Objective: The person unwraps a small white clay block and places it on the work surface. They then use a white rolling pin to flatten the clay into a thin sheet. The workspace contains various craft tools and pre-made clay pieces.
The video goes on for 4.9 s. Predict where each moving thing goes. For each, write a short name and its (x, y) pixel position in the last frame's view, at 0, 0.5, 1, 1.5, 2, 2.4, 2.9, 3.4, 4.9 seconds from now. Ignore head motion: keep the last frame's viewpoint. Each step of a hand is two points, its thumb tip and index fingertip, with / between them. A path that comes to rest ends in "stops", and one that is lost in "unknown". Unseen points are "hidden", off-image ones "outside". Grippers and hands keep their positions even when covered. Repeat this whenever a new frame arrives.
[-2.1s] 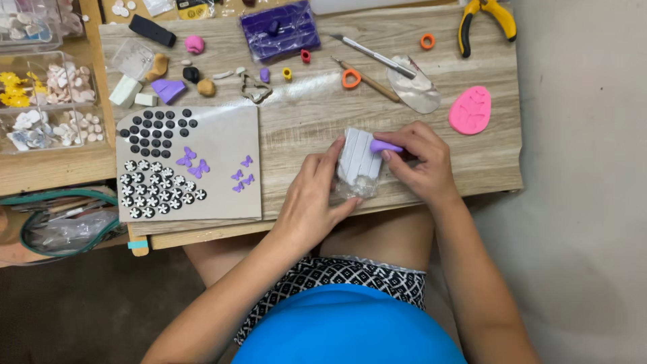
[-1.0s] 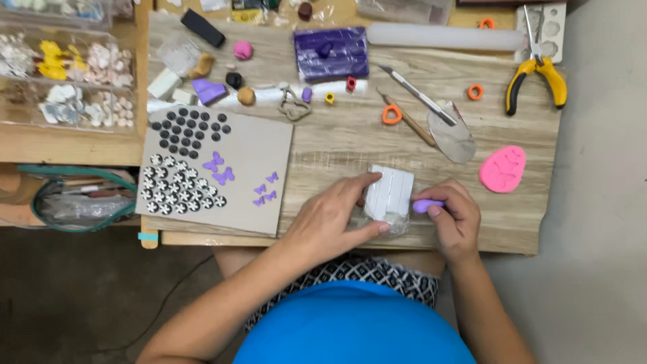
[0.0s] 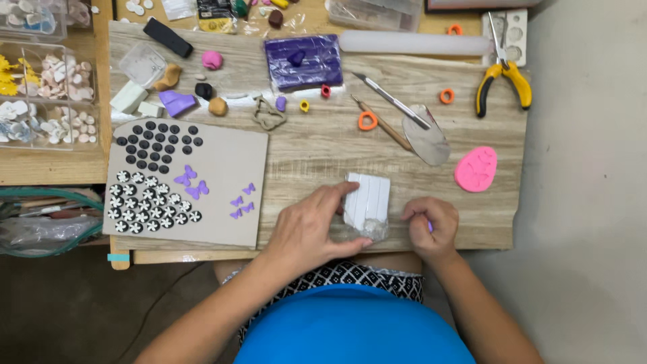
light purple clay lump: (430, 225) (428, 217) (427, 207) (413, 210) (427, 221) (439, 199) (452, 219) (444, 208) (417, 213)
left hand: (368, 244)/(355, 184) (380, 258)/(362, 195) (373, 262)/(362, 199) (368, 252)/(354, 205) (376, 243)/(361, 197) (378, 225)/(373, 192) (366, 216)/(370, 203) (360, 212)/(364, 202) (358, 207)/(359, 207)
right hand: (416, 212)/(402, 219) (420, 209)/(403, 215) (430, 229)/(415, 199) (388, 209)/(411, 211) (412, 205)/(424, 232) (425, 192)/(421, 165) (471, 197)/(451, 231) (418, 212)/(424, 204) (412, 218)/(390, 194)

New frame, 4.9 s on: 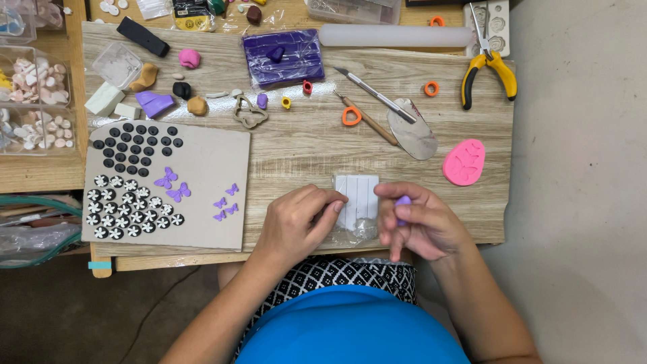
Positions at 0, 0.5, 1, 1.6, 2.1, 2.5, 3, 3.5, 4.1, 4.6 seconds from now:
light purple clay lump: (402, 206) (431, 218) (398, 210) (394, 237) (424, 221) (400, 201) (415, 210) (407, 202) (399, 192) (420, 210)
right hand: (397, 212)/(375, 188) (447, 188)/(432, 229) (386, 221)/(369, 192) (390, 227)/(369, 219) (429, 190)/(416, 215) (407, 209)/(388, 178) (414, 183)/(397, 191) (430, 183)/(435, 223) (392, 197)/(386, 170) (439, 176)/(402, 199)

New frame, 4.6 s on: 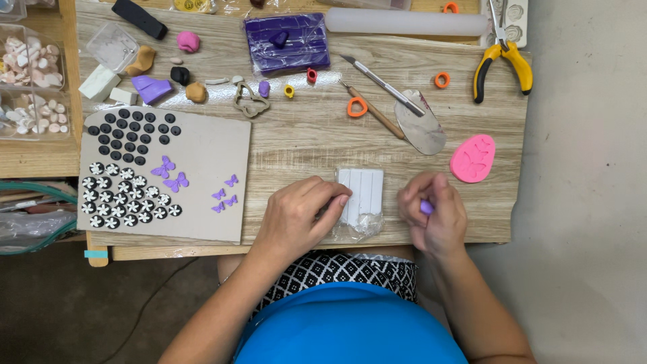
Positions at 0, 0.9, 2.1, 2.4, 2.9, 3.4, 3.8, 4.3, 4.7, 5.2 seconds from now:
light purple clay lump: (426, 207) (423, 217) (401, 171) (407, 172) stops
silver craft knife: (384, 86) (384, 86) (384, 86) (384, 86) (384, 86) (447, 102) (437, 92) (387, 48) (390, 31) (397, 47)
wooden sculpting tool: (378, 114) (378, 114) (378, 114) (378, 114) (401, 127) (426, 141) (405, 163) (402, 171) (395, 137) (406, 125)
oval metal scraper: (420, 123) (420, 123) (420, 123) (420, 123) (420, 123) (420, 123) (420, 123) (420, 123) (420, 123) (416, 104)
left hand: (346, 196)/(348, 194) (350, 197)/(351, 194) (355, 193)/(356, 188) (353, 119)/(367, 103) (379, 107)/(378, 104) (427, 115)/(425, 109) (410, 125)/(415, 113) (395, 142)/(395, 119) (362, 126)/(385, 104) (392, 129)/(383, 119)
right hand: (447, 173)/(407, 195) (457, 204)/(406, 224) (402, 181)/(408, 160) (428, 140)/(429, 121) (400, 101)/(397, 86) (450, 131)/(456, 109) (444, 113)/(440, 97) (397, 67)/(392, 56) (392, 56)/(390, 34) (424, 128)/(430, 89)

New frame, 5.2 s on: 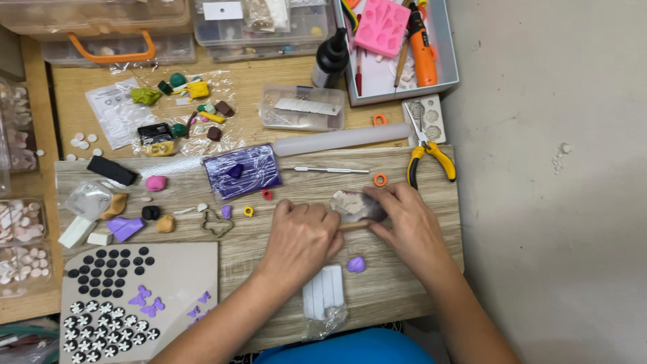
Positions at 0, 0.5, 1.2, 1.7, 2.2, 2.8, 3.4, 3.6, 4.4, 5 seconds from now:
light purple clay lump: (356, 265) (356, 265) (356, 265) (356, 265) (356, 265) (360, 256) (363, 250) stops
wooden sculpting tool: (352, 225) (383, 167) (387, 110) (390, 65) hidden hidden hidden hidden hidden hidden
oval metal scraper: (358, 206) (395, 184) (404, 123) (411, 74) hidden hidden hidden hidden hidden hidden
left hand: (338, 235)/(330, 225) (372, 178)/(370, 154) (382, 65)/(391, 27) (386, 151)/(392, 125) (288, 283)/(298, 271) (323, 340)/(318, 325) (329, 304)/(324, 296) (326, 293)/(323, 289) (327, 282)/(324, 276) (337, 328)/(323, 285)
right hand: (367, 226)/(367, 194) (396, 175)/(403, 150) (407, 59)/(408, 41) (408, 132)/(399, 121) (345, 295)/(344, 268) (353, 272)/(353, 255) (330, 325)/(338, 300) (332, 319)/(338, 297) (332, 325)/(333, 313) (333, 294)/(333, 290)

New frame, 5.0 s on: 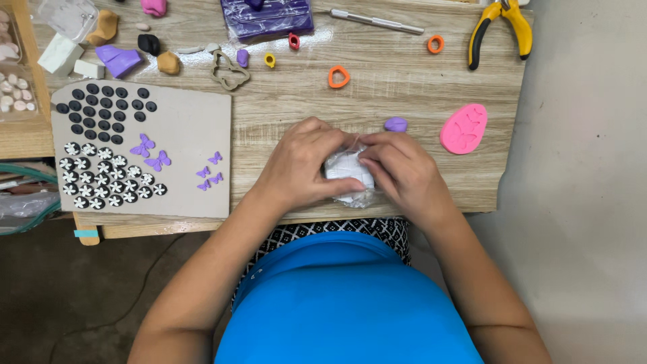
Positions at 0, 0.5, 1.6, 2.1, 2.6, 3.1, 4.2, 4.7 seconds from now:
white clay block in plastic wrap: (349, 172) (353, 173) (352, 166) (352, 164) (356, 150) (381, 149) (430, 170) (367, 158)
left hand: (366, 188)/(351, 150) (355, 154)/(350, 145) (329, 132)/(339, 134) (330, 130)/(341, 130) (322, 139)/(333, 126) (355, 142)/(359, 141) (424, 162)/(422, 162) (345, 146)/(345, 145)
right hand: (361, 160)/(362, 156) (364, 151)/(361, 147) (384, 168)/(382, 157) (386, 160)/(385, 144) (381, 181)/(390, 171) (399, 184)/(407, 181) (448, 204)/(452, 181) (373, 181)/(376, 169)

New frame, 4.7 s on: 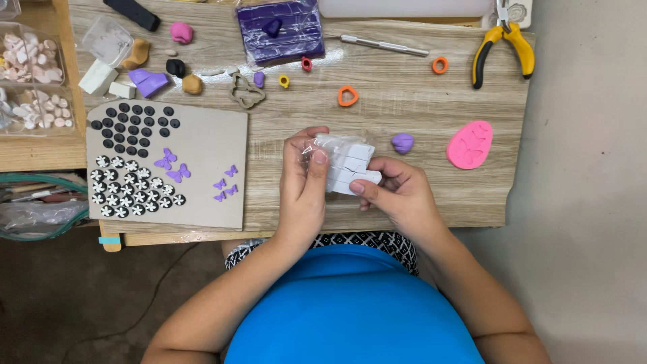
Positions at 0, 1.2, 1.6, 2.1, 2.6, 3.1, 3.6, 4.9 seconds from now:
white clay block in plastic wrap: (347, 164) (343, 150) (356, 161) (376, 140) (354, 95) (309, 32) (282, 25) (286, 32)
left hand: (319, 151)/(320, 151) (250, 129)/(314, 132) (357, 164)/(340, 149) (377, 151)/(377, 132) (367, 115)/(351, 36) (262, 37)/(255, 11) (248, 33)/(234, 8) (345, 188)/(337, 162)
right hand: (353, 185)/(357, 174) (383, 165)/(373, 153) (385, 165)/(383, 154) (384, 146)/(384, 124) (366, 98)/(367, 78) (316, 11)/(318, 4) (285, 2)/outside (381, 209)/(380, 199)

